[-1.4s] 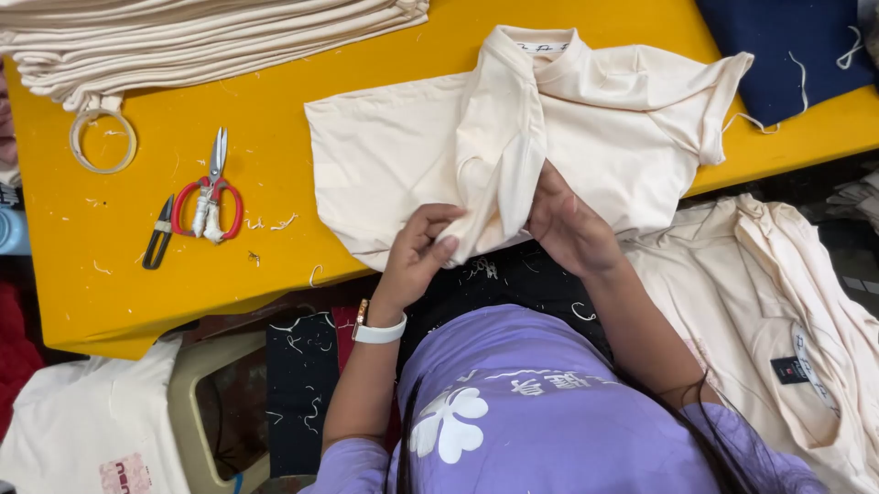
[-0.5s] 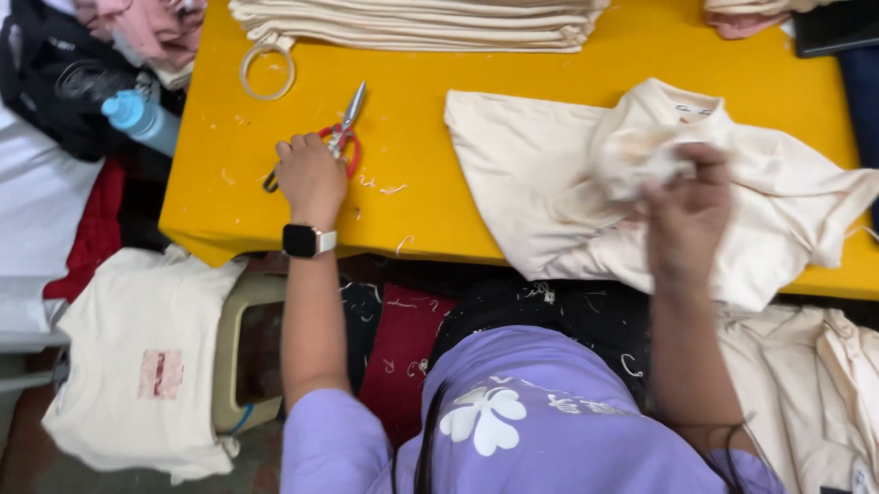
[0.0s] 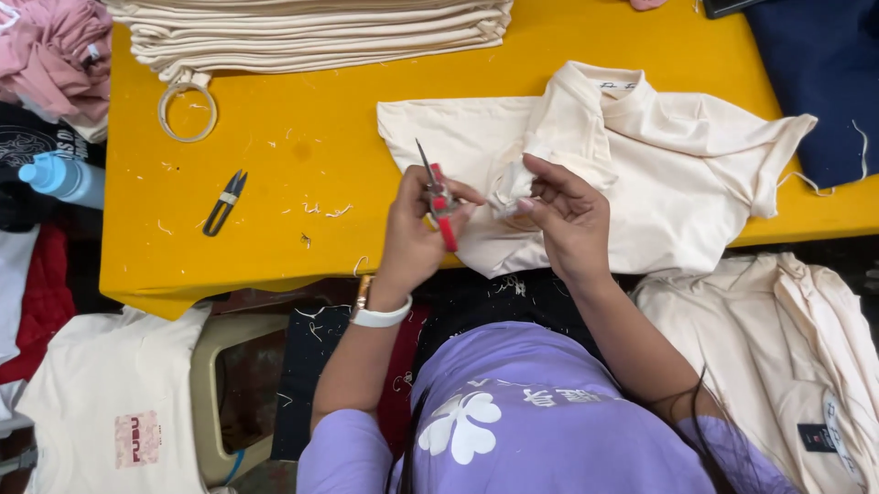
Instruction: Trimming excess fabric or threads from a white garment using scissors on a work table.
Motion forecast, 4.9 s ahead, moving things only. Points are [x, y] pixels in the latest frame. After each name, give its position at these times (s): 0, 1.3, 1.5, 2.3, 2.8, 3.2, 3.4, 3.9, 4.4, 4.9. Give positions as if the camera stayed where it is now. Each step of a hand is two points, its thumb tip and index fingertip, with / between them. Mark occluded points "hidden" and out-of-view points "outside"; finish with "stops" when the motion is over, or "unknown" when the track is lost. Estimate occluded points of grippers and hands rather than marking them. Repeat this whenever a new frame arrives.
red-handled scissors: [437, 196] [453, 201] [446, 202] [487, 235] [490, 237] stops
left hand: [478, 210]/[451, 188] [503, 199]/[469, 190] [464, 218]/[454, 178] [473, 269]/[466, 238] [480, 281]/[474, 242] [483, 274]/[477, 236] [481, 273]/[480, 241] [484, 278]/[486, 249] stops
right hand: [518, 203]/[533, 158] [526, 202]/[544, 161] [529, 203]/[558, 145] [527, 209]/[560, 153] [525, 210]/[555, 156] stops

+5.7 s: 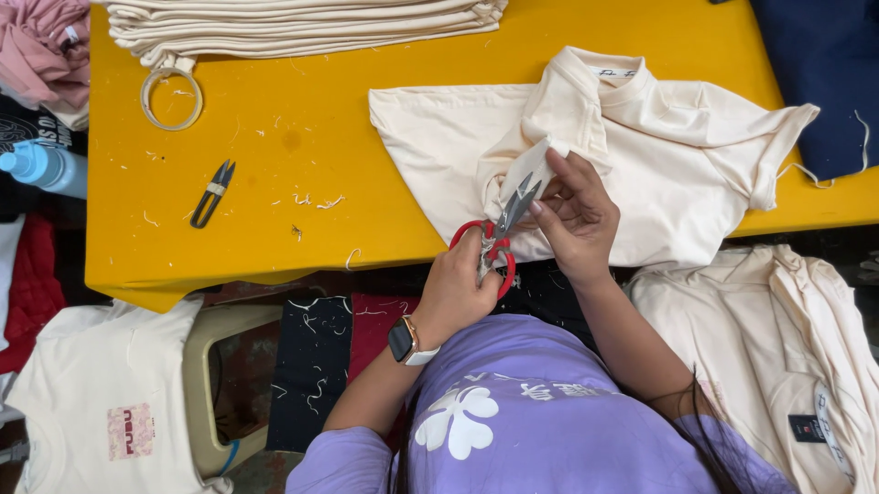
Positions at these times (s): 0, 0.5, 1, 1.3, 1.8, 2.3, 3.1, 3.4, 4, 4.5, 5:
red-handled scissors: [497, 233] [497, 233] [499, 234] [501, 229] [506, 231] [508, 229] [440, 196] [455, 198] [517, 194] [488, 190] [468, 178]
left hand: [490, 274]/[487, 250] [487, 275]/[484, 251] [491, 274]/[491, 253] [494, 269]/[493, 246] [497, 270]/[495, 250] [504, 268]/[505, 251] [476, 219]/[461, 189] [495, 209]/[475, 186] [498, 206]/[509, 183] [492, 221]/[491, 192] [497, 200]/[476, 181]
right hand: [532, 202]/[556, 154] [538, 197]/[569, 143] [534, 200]/[566, 147] [532, 200]/[565, 147] [543, 201]/[571, 156] [543, 199]/[566, 159] [530, 201]/[564, 132] [523, 199]/[551, 131] [519, 206]/[543, 148] [527, 206]/[544, 158] [528, 203]/[550, 151]

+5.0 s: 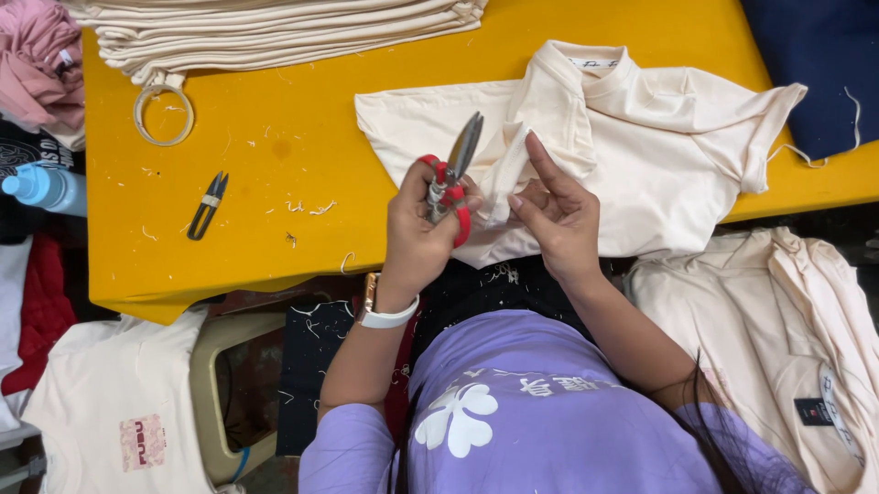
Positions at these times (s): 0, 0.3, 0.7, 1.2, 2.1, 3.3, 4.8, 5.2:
red-handled scissors: [450, 180] [466, 199] [444, 210] [463, 215] [483, 236] [505, 233] stops
left hand: [480, 200]/[458, 183] [478, 218]/[464, 197] [465, 224]/[445, 205] [491, 235]/[467, 224] [491, 262]/[481, 233] [500, 269]/[501, 230] [498, 270]/[501, 239] [502, 263]/[507, 235]
right hand: [515, 201]/[534, 148] [512, 199]/[527, 146] [505, 197]/[560, 124] [633, 159]/[671, 74] [529, 197]/[555, 145] [539, 201]/[564, 152] [549, 193]/[568, 151] [541, 198]/[567, 147]

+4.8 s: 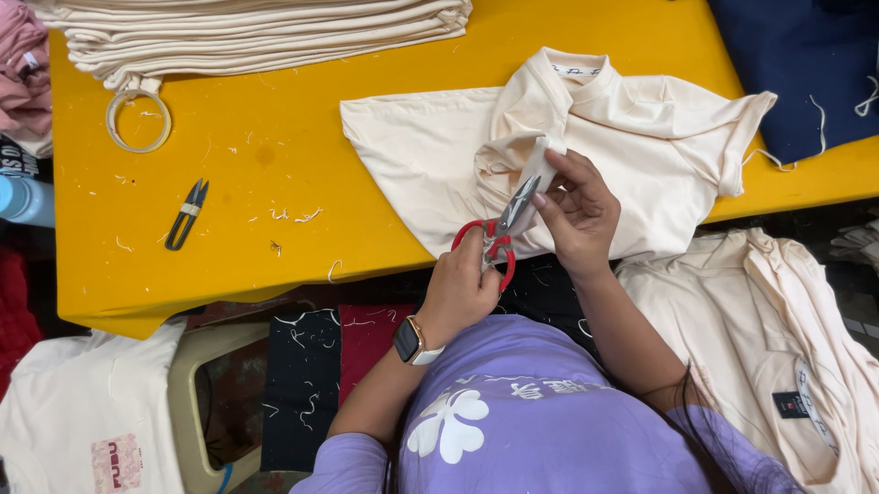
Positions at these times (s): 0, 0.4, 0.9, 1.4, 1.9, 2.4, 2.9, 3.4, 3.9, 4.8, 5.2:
red-handled scissors: [497, 235] [498, 232] [499, 229] [495, 233] [500, 229] [474, 213] [456, 227] [468, 220] [473, 252] [496, 240] [472, 230]
left hand: [488, 273]/[490, 242] [492, 267]/[496, 238] [493, 267]/[500, 234] [490, 269]/[491, 240] [494, 267]/[501, 238] [506, 229]/[483, 213] [494, 249]/[473, 233] [494, 236]/[478, 217] [482, 279]/[469, 253] [496, 275]/[491, 255] [489, 255]/[486, 224]
right hand: [537, 196]/[555, 154] [530, 201]/[555, 150] [524, 206]/[552, 149] [533, 197]/[556, 148] [531, 198]/[560, 148] [552, 200]/[583, 134] [576, 184]/[606, 126] [499, 206]/[511, 160] [513, 209]/[529, 164] [520, 212]/[546, 168] [534, 203]/[539, 177]

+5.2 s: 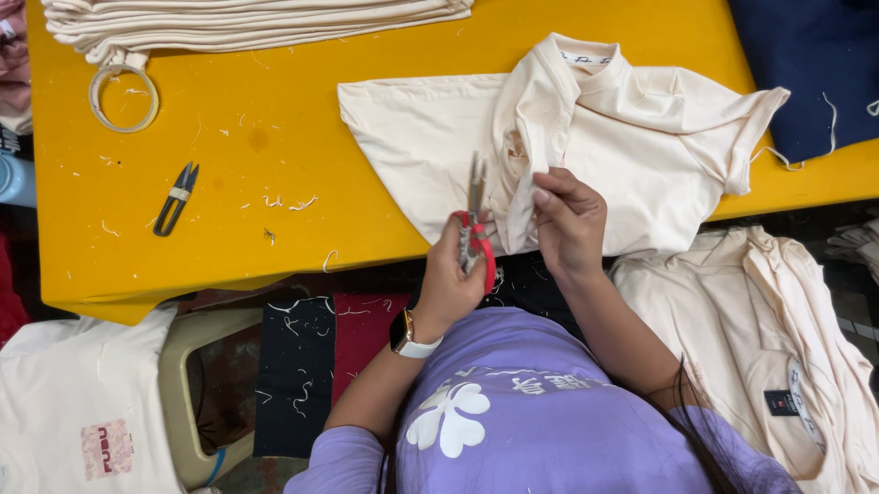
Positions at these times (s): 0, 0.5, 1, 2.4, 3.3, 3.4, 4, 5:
red-handled scissors: [474, 225] [489, 223] [497, 243] [513, 226] [501, 233] [501, 226] [510, 224] [516, 214]
left hand: [490, 251]/[489, 219] [512, 237]/[492, 214] [496, 270]/[491, 243] [500, 268]/[501, 244] [494, 268]/[489, 241] [493, 262]/[488, 234] [496, 265]/[496, 242] [503, 252]/[507, 230]
right hand: [538, 198]/[543, 171] [532, 203]/[537, 171] [533, 204]/[566, 147] [539, 201]/[573, 148] [548, 176]/[588, 118] [544, 188]/[581, 130] [542, 194]/[579, 139] [538, 197]/[572, 145]

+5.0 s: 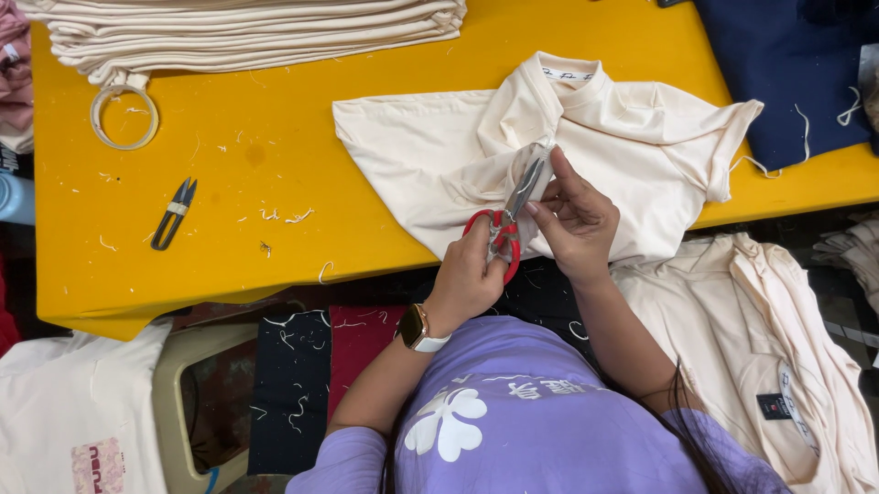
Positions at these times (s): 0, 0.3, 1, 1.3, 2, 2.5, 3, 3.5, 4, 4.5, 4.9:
red-handled scissors: [505, 220] [504, 216] [501, 213] [502, 219] [398, 190] [265, 197] [275, 205] stops
left hand: [495, 259]/[498, 238] [498, 255]/[501, 227] [494, 250]/[495, 219] [498, 255]/[496, 227] [414, 210]/[397, 189] [269, 191]/[256, 186] [530, 205]/[528, 198] [526, 220]/[520, 203] [524, 220]/[518, 202] [521, 206]/[517, 208] [518, 203]/[522, 216]
right hand: [527, 204]/[558, 154] [525, 207]/[555, 155] [523, 213]/[555, 162] [523, 213]/[555, 159] [523, 212]/[555, 158] [523, 224]/[555, 160] [548, 218]/[549, 209] [537, 228]/[545, 208] [537, 227]/[545, 204] [535, 227]/[543, 202] [544, 209]/[543, 197]

